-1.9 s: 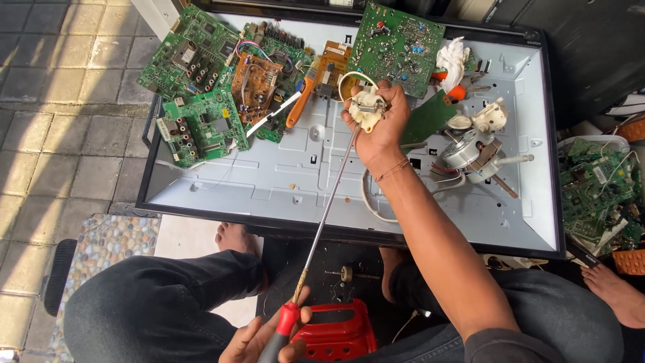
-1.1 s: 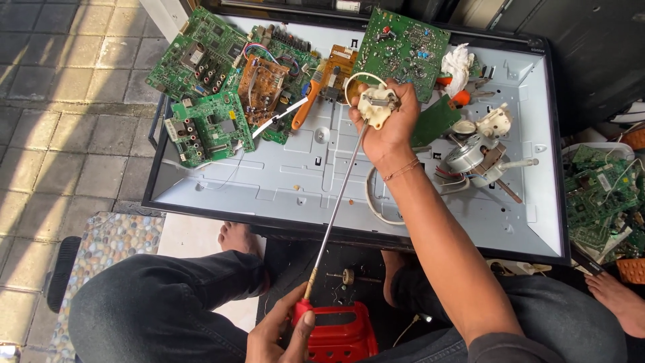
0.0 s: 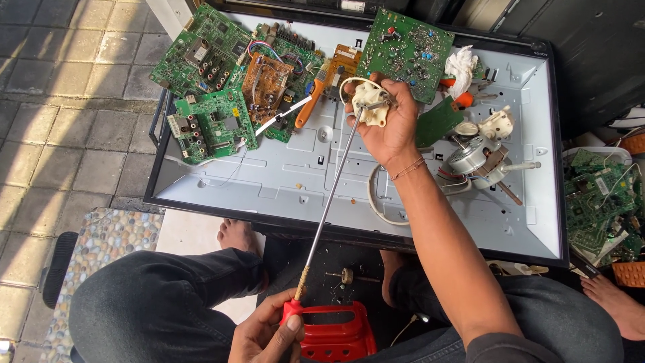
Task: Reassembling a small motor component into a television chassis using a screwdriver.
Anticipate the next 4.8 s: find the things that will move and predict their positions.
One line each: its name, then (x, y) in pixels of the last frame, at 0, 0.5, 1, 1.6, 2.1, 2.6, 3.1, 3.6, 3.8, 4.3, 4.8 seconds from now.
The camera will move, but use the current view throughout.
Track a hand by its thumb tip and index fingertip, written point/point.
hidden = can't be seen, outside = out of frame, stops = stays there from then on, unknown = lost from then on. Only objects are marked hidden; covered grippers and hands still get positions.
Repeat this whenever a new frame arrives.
left hand: (298, 317)/(305, 291) (306, 312)/(308, 288) (303, 323)/(303, 299) (299, 315)/(304, 289) (299, 313)/(303, 287) (298, 314)/(304, 287) (298, 314)/(305, 287) (298, 314)/(305, 289) (298, 314)/(306, 288) (286, 313)/(304, 291) (285, 311)/(305, 288)
right hand: (385, 83)/(373, 81) (381, 79)/(367, 77) (373, 91)/(371, 75) (368, 94)/(368, 77) (373, 86)/(363, 74) (376, 81)/(363, 76) (375, 82)/(366, 78) (376, 83)/(367, 78) (375, 82)/(366, 78) (378, 86)/(373, 78) (381, 84)/(374, 77)

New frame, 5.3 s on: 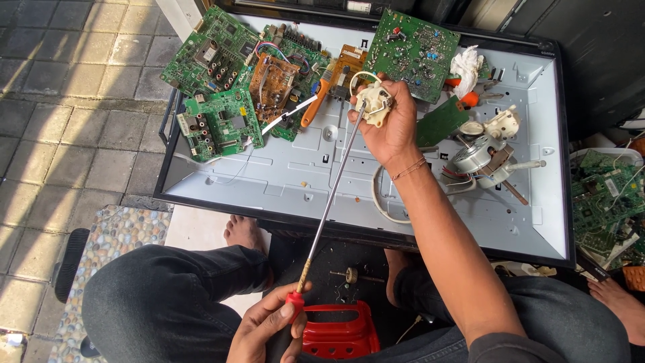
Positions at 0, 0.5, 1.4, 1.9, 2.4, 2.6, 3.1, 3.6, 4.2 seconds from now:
left hand: (292, 306)/(311, 285) (291, 306)/(309, 284) (291, 306)/(310, 285) (291, 307)/(311, 286) (291, 306)/(310, 285) (291, 305)/(310, 285) (284, 298)/(314, 288) (279, 304)/(294, 276) (284, 311)/(286, 279)
right hand: (386, 85)/(379, 79) (386, 84)/(379, 78) (384, 85)/(378, 77) (384, 85)/(379, 77) (384, 85)/(379, 78) (384, 85)/(378, 77) (378, 92)/(381, 81) (378, 95)/(383, 85) (369, 102)/(381, 92)

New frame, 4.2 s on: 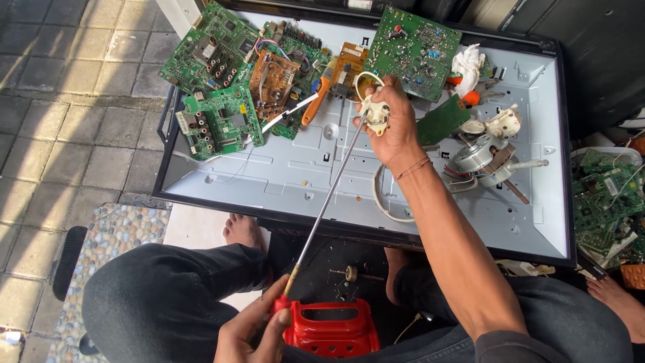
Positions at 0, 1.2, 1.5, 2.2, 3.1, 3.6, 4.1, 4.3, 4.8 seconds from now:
cream plastic motor component with wire loop: (376, 115) (379, 111) (377, 118) (379, 112) (376, 113) (383, 110) stops
left hand: (287, 311)/(288, 280) (249, 321)/(289, 289) (281, 309)/(287, 284) (277, 311)/(299, 294) (290, 306)/(285, 280) (275, 317)/(302, 300) (269, 315)/(279, 278) (256, 316)/(296, 288) (278, 313)/(283, 277)
right hand: (371, 101)/(383, 91) (377, 97)/(389, 87) (376, 98)/(386, 87) (378, 97)/(390, 86) (377, 98)/(390, 89) (383, 93)/(393, 84) (386, 89)/(399, 82) (386, 89)/(396, 80) (381, 90)/(393, 81)

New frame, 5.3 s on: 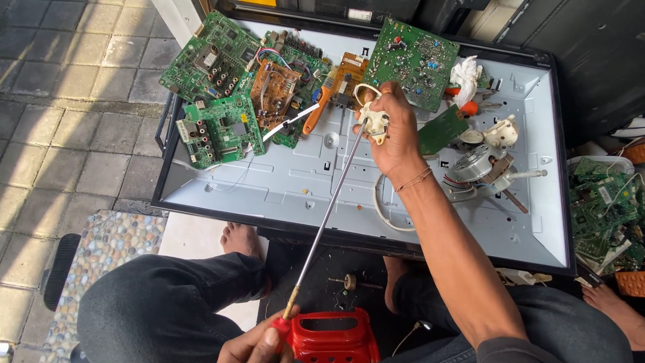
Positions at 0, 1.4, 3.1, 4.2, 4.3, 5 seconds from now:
long screwdriver with red and black handle: hidden (312, 249) (318, 240) (322, 247) stops
cream plastic motor component with wire loop: (375, 123) (379, 115) (396, 105) (399, 115) stops
right hand: (373, 107)/(385, 97) (379, 98)/(393, 88) (396, 84)/(411, 78) (399, 95)/(414, 88) (403, 91)/(418, 83) (400, 97)/(415, 89)

